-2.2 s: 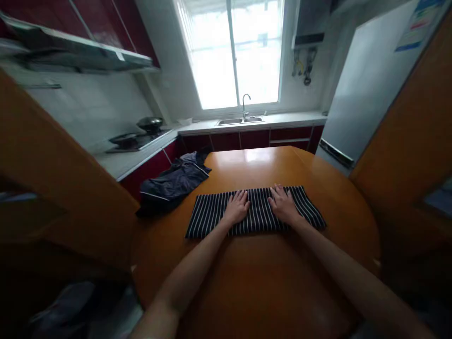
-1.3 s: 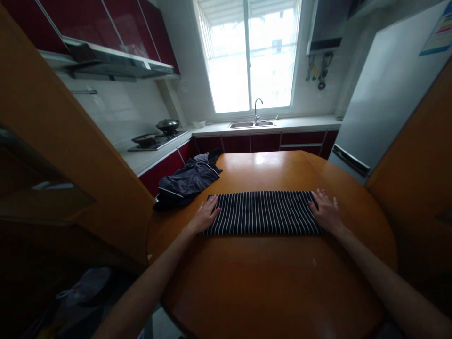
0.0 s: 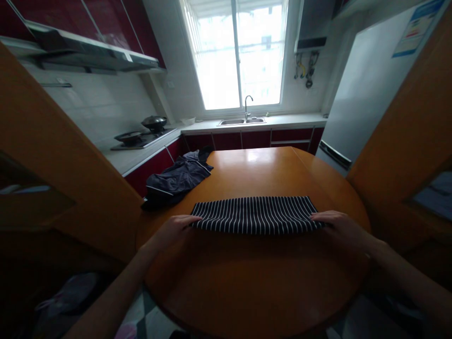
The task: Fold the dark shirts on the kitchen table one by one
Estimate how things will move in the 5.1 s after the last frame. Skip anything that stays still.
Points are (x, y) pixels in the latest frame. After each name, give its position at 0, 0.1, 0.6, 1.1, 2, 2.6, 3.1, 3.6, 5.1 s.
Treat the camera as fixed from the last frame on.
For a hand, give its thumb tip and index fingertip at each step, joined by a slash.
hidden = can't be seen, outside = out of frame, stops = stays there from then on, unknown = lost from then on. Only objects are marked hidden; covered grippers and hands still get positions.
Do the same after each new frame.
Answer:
left hand: (191, 226)/(202, 220) (188, 222)/(197, 218) (201, 197)/(200, 198) (223, 190)/(224, 185) (251, 205)/(250, 194) (225, 200)/(221, 192) (253, 217)/(255, 205) (253, 214)/(254, 202) (255, 213)/(256, 201)
right hand: (324, 225)/(310, 220) (326, 223)/(317, 222) (308, 184)/(308, 186) (292, 189)/(292, 189) (259, 203)/(261, 194) (280, 196)/(283, 186) (257, 216)/(256, 204) (286, 196)/(293, 189) (302, 200)/(299, 197)

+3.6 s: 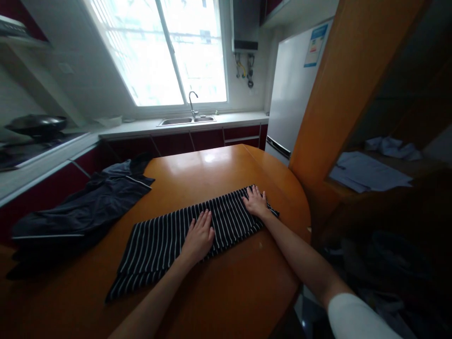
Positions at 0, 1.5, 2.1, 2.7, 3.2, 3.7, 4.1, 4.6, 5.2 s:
black shirt with white stripes: (205, 231) (204, 231) (199, 234) (179, 243) (168, 248) (154, 247) (172, 241) (184, 237) (171, 240)
left hand: (210, 227)/(210, 213) (212, 226)/(212, 211) (216, 215)/(211, 204) (155, 230)/(157, 216) (163, 231)/(164, 211) (133, 228)/(132, 210) (171, 202)/(168, 182) (197, 194)/(195, 173) (149, 218)/(149, 196)
right hand: (243, 197)/(248, 188) (257, 199)/(254, 196) (240, 189)/(239, 185) (156, 244)/(158, 231) (191, 235)/(190, 217) (186, 259)/(188, 226) (179, 321)/(159, 309) (198, 272)/(200, 247) (198, 287)/(203, 257)

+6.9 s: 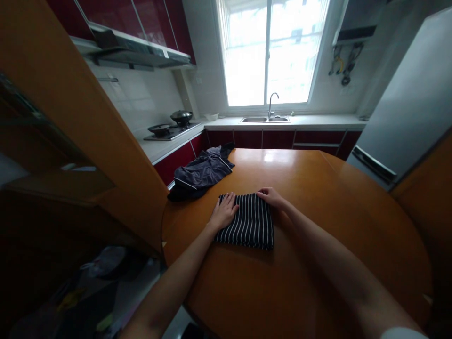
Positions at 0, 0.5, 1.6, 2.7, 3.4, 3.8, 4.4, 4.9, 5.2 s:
black shirt with white stripes: (246, 221) (245, 220) (242, 220) (242, 220) (242, 220) (242, 220) (242, 218) (253, 215) (289, 210)
left hand: (237, 205)/(236, 195) (233, 203)/(231, 194) (227, 202)/(225, 194) (227, 203)/(226, 194) (226, 203)/(225, 195) (209, 197)/(210, 195) (218, 210)/(216, 214) (231, 207)/(227, 209) (267, 203)/(260, 204)
right hand: (257, 192)/(256, 194) (261, 195)/(262, 191) (248, 232)/(253, 217) (253, 202)/(258, 193) (248, 228)/(248, 214) (277, 211)/(273, 209) (272, 215)/(272, 223) (283, 215)/(282, 217) (318, 209)/(318, 211)

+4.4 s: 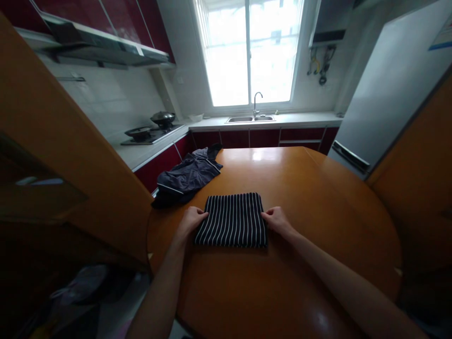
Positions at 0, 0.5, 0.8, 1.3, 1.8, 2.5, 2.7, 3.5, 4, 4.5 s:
black shirt with white stripes: (233, 219) (243, 215) (279, 207) (345, 187) (348, 187) (342, 190) stops
left hand: (208, 214)/(206, 219) (221, 210)/(217, 212) (256, 202)/(250, 204) (316, 184)/(312, 185) (322, 183)/(316, 184) (274, 194)/(272, 204) (261, 206)/(260, 216) (257, 212)/(257, 223) stops
right hand: (262, 214)/(263, 221) (273, 212)/(272, 214) (305, 203)/(305, 205) (370, 184)/(370, 186) (337, 177)/(342, 173) (285, 201)/(285, 193) (283, 205)/(284, 197) (274, 215)/(267, 205) (276, 220)/(267, 209) (276, 216)/(269, 208)

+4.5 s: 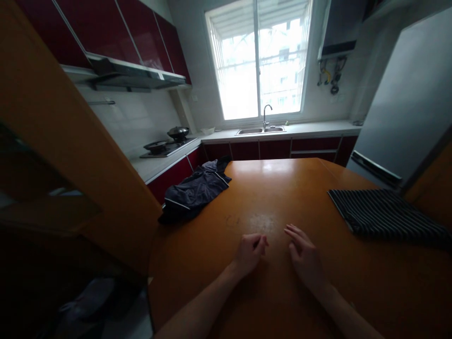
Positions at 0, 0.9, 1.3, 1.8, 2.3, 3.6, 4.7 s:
slate buttoned shirt with white trim: (198, 187) (198, 187) (198, 187) (198, 187) (204, 186) (200, 190) (252, 206)
left hand: (266, 236)/(267, 249) (271, 244)/(272, 256) (265, 238)/(266, 251) (172, 203)/(171, 197) (198, 187)/(202, 181) (168, 185)/(172, 179) (235, 216)/(238, 212)
right hand: (291, 242)/(282, 231) (291, 242)/(284, 234) (295, 239)/(288, 232) (293, 242)/(288, 236) (290, 242)/(285, 238) (287, 242)/(281, 241) (291, 220)/(288, 213)

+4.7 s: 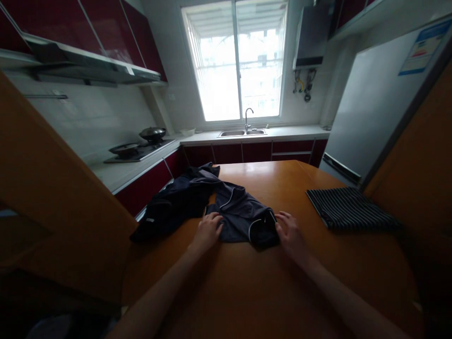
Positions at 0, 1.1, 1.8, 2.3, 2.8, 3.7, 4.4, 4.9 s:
slate buttoned shirt with white trim: (239, 212) (242, 208) (253, 211) (251, 219) (255, 261) (257, 254) (257, 246) (267, 242)
left hand: (221, 225)/(224, 219) (208, 218)/(215, 213) (229, 230)/(234, 223) (240, 257)/(252, 255) (251, 251)/(252, 256) (250, 241)/(258, 238) (247, 242)/(254, 243) (241, 218)/(245, 216)
right hand: (276, 224)/(273, 217) (282, 183)/(280, 185) (313, 207)/(309, 205) (301, 252)/(293, 252) (291, 257)/(292, 249) (267, 222)/(264, 222) (258, 182)/(259, 182) (291, 180)/(292, 179)

